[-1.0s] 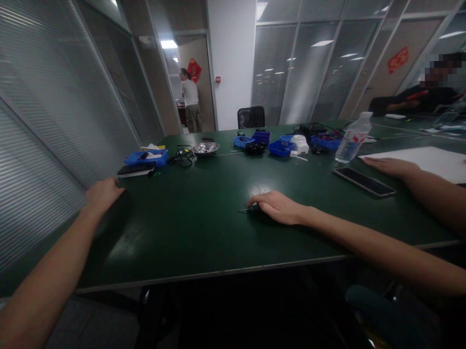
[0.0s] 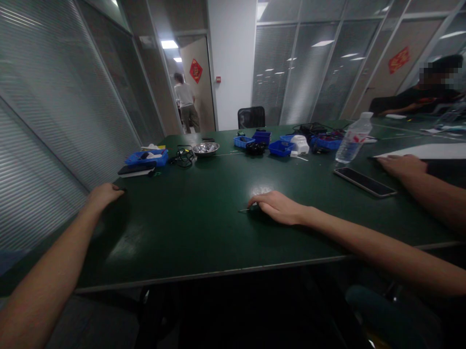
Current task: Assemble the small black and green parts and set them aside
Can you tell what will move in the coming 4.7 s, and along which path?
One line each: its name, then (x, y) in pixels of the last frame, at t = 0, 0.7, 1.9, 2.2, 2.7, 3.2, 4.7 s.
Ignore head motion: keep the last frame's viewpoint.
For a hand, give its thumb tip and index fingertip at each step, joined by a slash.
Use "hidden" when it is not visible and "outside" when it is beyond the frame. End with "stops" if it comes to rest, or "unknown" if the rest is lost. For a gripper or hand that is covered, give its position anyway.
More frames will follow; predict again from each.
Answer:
small black plastic part: (117, 188) (195, 189) (234, 214) stops
left hand: (124, 192)/(121, 193) (197, 193)/(196, 191) (235, 218)/(233, 214) (234, 218)/(232, 214) (233, 218)/(232, 213) (234, 218)/(232, 213) (234, 218)/(235, 214)
right hand: (259, 205)/(248, 208) (253, 213)/(248, 209) (256, 209)/(251, 202) (256, 209)/(251, 203) (259, 211)/(254, 206) (260, 211)/(253, 206) (252, 217)/(248, 212)

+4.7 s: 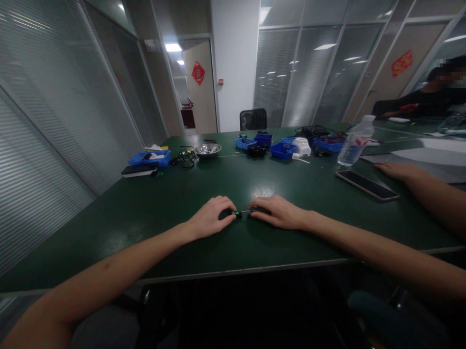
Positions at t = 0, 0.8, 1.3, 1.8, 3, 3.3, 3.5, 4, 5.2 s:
small black plastic part: (236, 214) (241, 216) (240, 215) (240, 217) (239, 217) (239, 217) (239, 217) (229, 209) (128, 190)
left hand: (236, 218)/(237, 215) (239, 219)/(238, 216) (242, 219)/(239, 220) (241, 223)/(237, 215) (239, 223)/(232, 199) (239, 223)/(233, 199) (239, 223)/(235, 202) (228, 213)/(235, 209) (126, 190)/(130, 190)
right hand: (253, 217)/(249, 213) (250, 221)/(243, 215) (247, 220)/(242, 215) (251, 213)/(247, 209) (254, 206)/(253, 204) stops

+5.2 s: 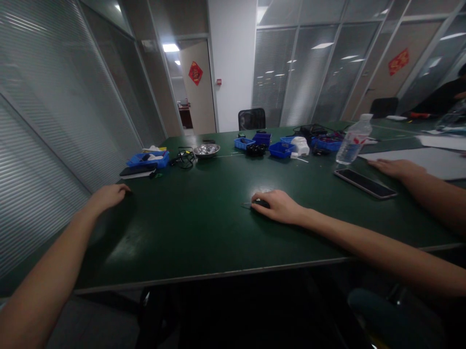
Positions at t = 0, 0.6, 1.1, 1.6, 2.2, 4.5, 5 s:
left hand: (124, 192)/(129, 192) (117, 200)/(129, 193) (116, 198)/(116, 199) (119, 190)/(117, 189) (128, 194)/(129, 192) unknown

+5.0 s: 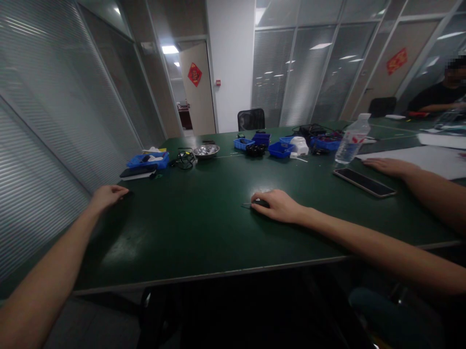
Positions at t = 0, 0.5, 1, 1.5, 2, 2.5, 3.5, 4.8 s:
small screwdriver: (258, 203) (257, 202) (258, 204) (258, 209) (256, 210) (255, 212) (251, 213) (256, 205)
small black plastic part: (128, 194) (147, 189) (234, 213) (235, 216) (236, 215) (236, 215) (240, 218) (234, 216)
tiny green part: hidden hidden hidden (234, 214) (236, 213) (236, 214) (240, 216) (239, 195)
left hand: (131, 190)/(127, 194) (156, 188)/(151, 188) (237, 216)/(238, 213) (235, 221)/(236, 216) (235, 220)/(236, 216) (236, 220)/(236, 216) (242, 222)/(240, 218) (236, 221)/(236, 211)
right hand: (253, 207)/(252, 204) (253, 207)/(252, 203) (254, 208)/(253, 205) (254, 215)/(251, 210) (253, 217)/(249, 212) (253, 219)/(248, 213) (247, 221)/(248, 217) (252, 209)/(252, 207)

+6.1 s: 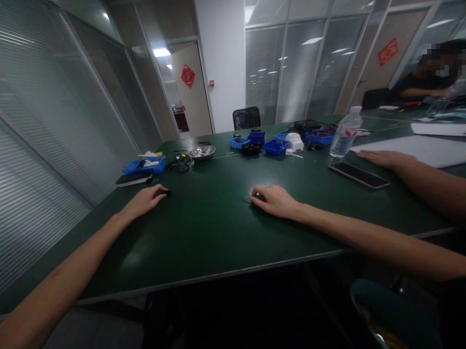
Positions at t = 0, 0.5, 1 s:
small black plastic part: (166, 193) (121, 197) (119, 199)
left hand: (166, 196)/(168, 192) (121, 200)/(124, 198) (122, 198)/(122, 199)

